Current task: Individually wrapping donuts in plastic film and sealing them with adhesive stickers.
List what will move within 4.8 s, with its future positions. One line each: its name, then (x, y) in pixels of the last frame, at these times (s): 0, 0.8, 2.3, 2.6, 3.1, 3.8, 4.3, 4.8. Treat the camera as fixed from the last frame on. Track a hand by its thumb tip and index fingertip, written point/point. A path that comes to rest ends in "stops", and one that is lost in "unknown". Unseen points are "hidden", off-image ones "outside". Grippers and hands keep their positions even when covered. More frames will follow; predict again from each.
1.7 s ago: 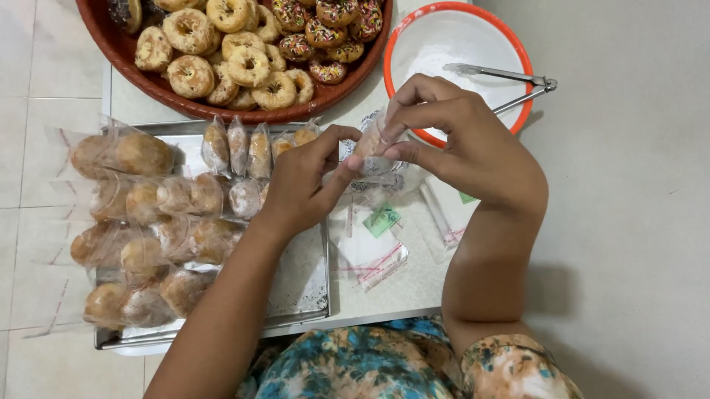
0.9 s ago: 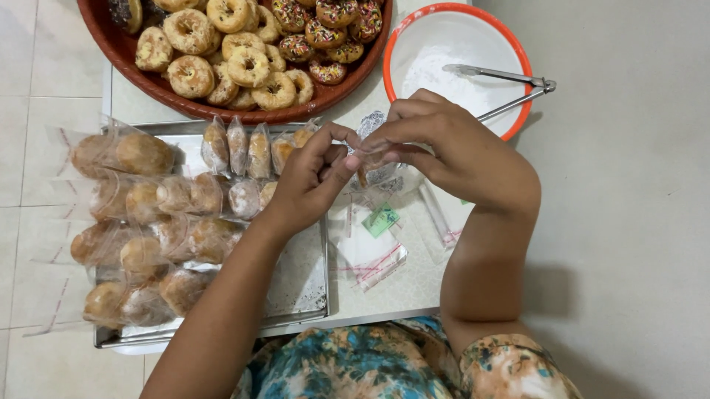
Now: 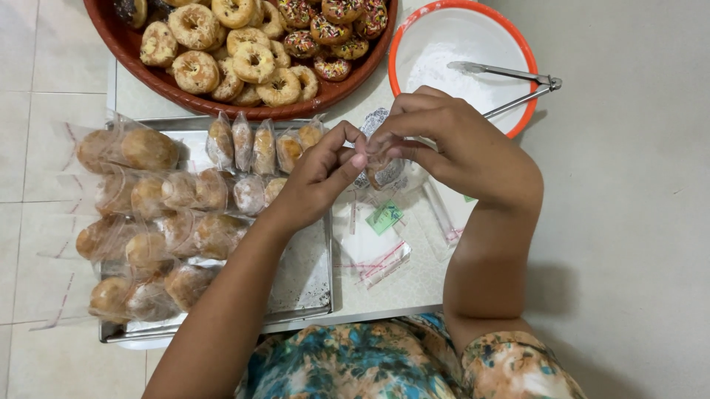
small sugared donut in clear bag: (378, 167) (369, 162) (368, 171) (370, 173) (362, 175) (363, 175) (363, 177) (367, 169)
left hand: (365, 159)/(362, 162) (362, 154)/(357, 156) (373, 163)/(359, 165) (369, 162)/(358, 161) (360, 157)/(352, 168) (365, 157)/(348, 169) (364, 160)/(350, 171) (369, 161)/(350, 177)
right hand: (384, 150)/(369, 152) (370, 157)/(381, 152) (373, 149)/(380, 154) (367, 151)/(368, 147) (375, 153)/(371, 154) (361, 163)/(375, 157) (365, 160)/(383, 158) (370, 151)/(381, 155)

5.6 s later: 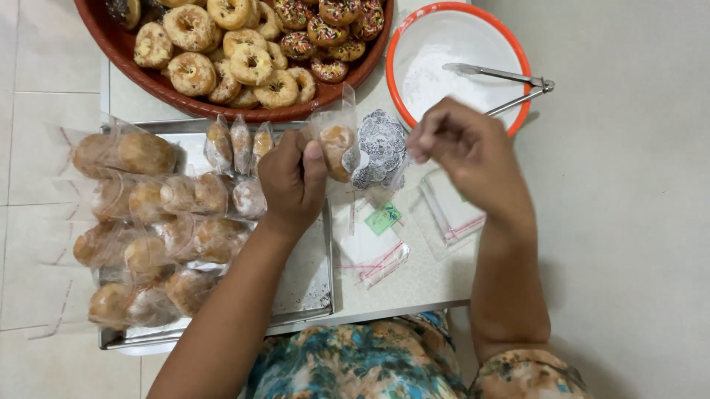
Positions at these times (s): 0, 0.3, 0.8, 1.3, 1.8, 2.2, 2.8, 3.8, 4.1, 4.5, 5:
small sugared donut in clear bag: (337, 149) (346, 155) (351, 158) (366, 161) (373, 159) (370, 150) (368, 149) (366, 147) (367, 148) (363, 143) (359, 145)
left hand: (312, 149)/(310, 167) (323, 153)/(322, 170) (330, 153)/(328, 168) (346, 158)/(345, 170) (359, 155)/(354, 162) (352, 146)/(350, 144) (353, 146)/(347, 149) (366, 157)/(358, 156) (362, 147)/(357, 143) (362, 146)/(354, 144) (343, 141)/(341, 147)
right hand: (420, 142)/(425, 145) (396, 179)/(395, 178) (420, 178)/(412, 176) (395, 131)/(373, 123) (383, 149)/(389, 150) (391, 134)/(389, 140) (382, 138)/(381, 141) (381, 140)/(383, 139) (382, 138)/(384, 141) (386, 135)/(385, 141) (387, 130)/(376, 144)

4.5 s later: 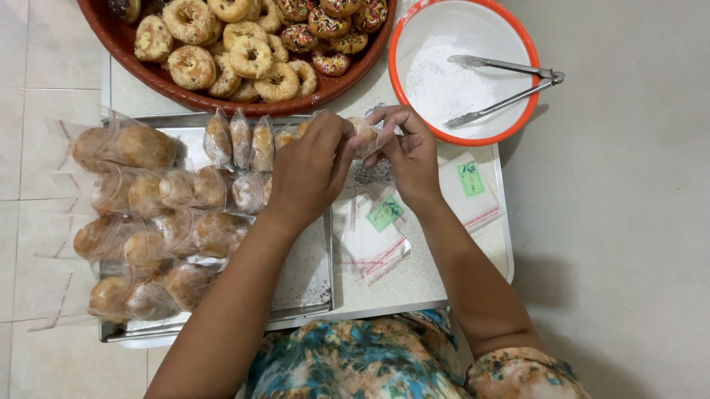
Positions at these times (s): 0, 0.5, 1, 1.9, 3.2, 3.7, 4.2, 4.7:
small sugared donut in clear bag: (362, 136) (358, 138) (366, 160) (363, 171) (365, 146) (372, 154) (367, 139) (369, 122)
left hand: (360, 139)/(352, 137) (340, 134)/(339, 140) (338, 132)/(336, 146) (357, 140)/(349, 146) (350, 133)/(341, 144) (357, 138)/(348, 154) (353, 136)/(345, 157) (349, 133)/(344, 150)
right hand: (385, 128)/(385, 134) (386, 123)/(376, 137) (397, 131)/(386, 144) (367, 124)/(363, 135) (393, 131)/(388, 143) (402, 127)/(388, 147) (392, 119)/(389, 154) (395, 128)/(400, 155)

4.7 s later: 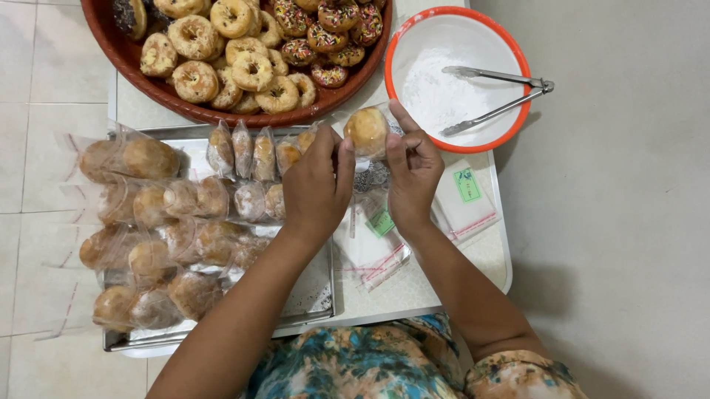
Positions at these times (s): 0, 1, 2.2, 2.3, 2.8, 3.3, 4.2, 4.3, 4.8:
small sugared donut in clear bag: (366, 131) (369, 145) (345, 140) (347, 142) (369, 130) (364, 146) (295, 133) (222, 110) (193, 136)
left hand: (347, 142)/(342, 159) (344, 141)/(347, 147) (371, 164)/(352, 116) (365, 167)/(350, 115) (368, 180)/(347, 104) (364, 160)/(362, 130) (292, 161)/(291, 122) (217, 148)/(209, 92) (158, 149)/(193, 115)
right hand: (391, 136)/(397, 163) (383, 153)/(374, 138) (366, 156)/(364, 144) (377, 160)/(373, 141) (375, 140)/(398, 102) (354, 155)/(394, 123) (395, 159)/(408, 127) (393, 153)/(406, 126) (393, 146)/(405, 124)

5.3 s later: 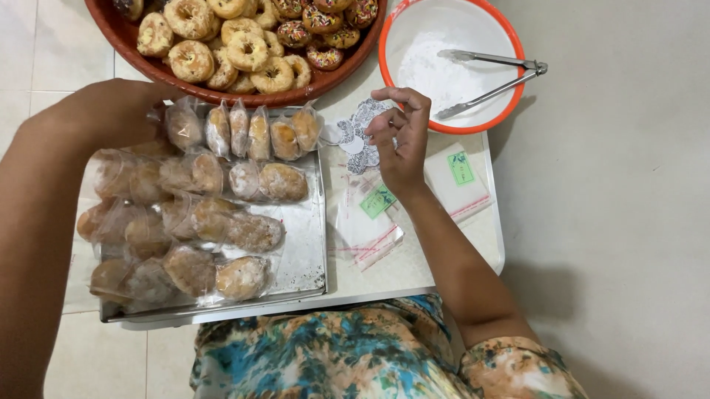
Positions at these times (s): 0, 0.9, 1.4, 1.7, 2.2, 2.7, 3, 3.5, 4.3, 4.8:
large round donut in clear bag: hidden hidden (142, 134) (132, 127) (317, 160) (347, 130) (318, 116) (347, 136) (347, 145) (348, 160)
left hand: (153, 138)/(188, 95) (167, 99)/(165, 103) (130, 142)/(89, 135) (99, 114)/(102, 117) (288, 136)/(288, 131) (372, 153)/(344, 122) (345, 133)/(328, 117) (360, 150)/(352, 136) (365, 154)/(356, 116) (360, 145)/(358, 140)
right hand: (379, 120)/(392, 99) (377, 117)/(388, 98) (379, 105)/(383, 94) (387, 110)/(376, 100) (349, 183)/(324, 116) (377, 123)/(367, 106) (343, 134)/(348, 110) (353, 163)/(357, 123) (353, 136)/(356, 133) (356, 143)/(364, 142)

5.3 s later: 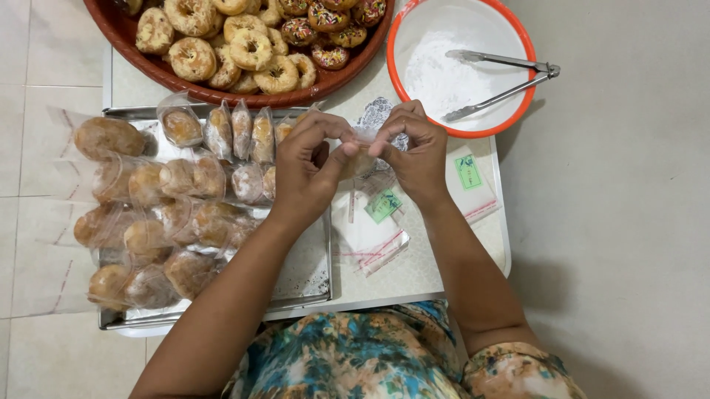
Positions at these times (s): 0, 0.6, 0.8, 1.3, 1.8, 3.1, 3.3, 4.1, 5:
large round donut in clear bag: (356, 161) (358, 154) (365, 156) (358, 161) (366, 156) (357, 150) (365, 146) (343, 122) (341, 125)
left hand: (355, 137)/(354, 143) (347, 127)/(347, 137) (352, 138)/(345, 141) (366, 147)/(364, 146) (351, 135)/(351, 139) (344, 130)/(336, 134) (341, 126)/(333, 125) (363, 144)/(338, 110) (361, 142)/(335, 119)
right hand: (364, 149)/(374, 147) (387, 131)/(388, 134) (388, 129)/(389, 133) (367, 148)/(374, 150) (394, 127)/(392, 140) (392, 124)/(394, 134) (403, 127)/(400, 133) (388, 118)/(376, 112) (383, 134)/(378, 128)

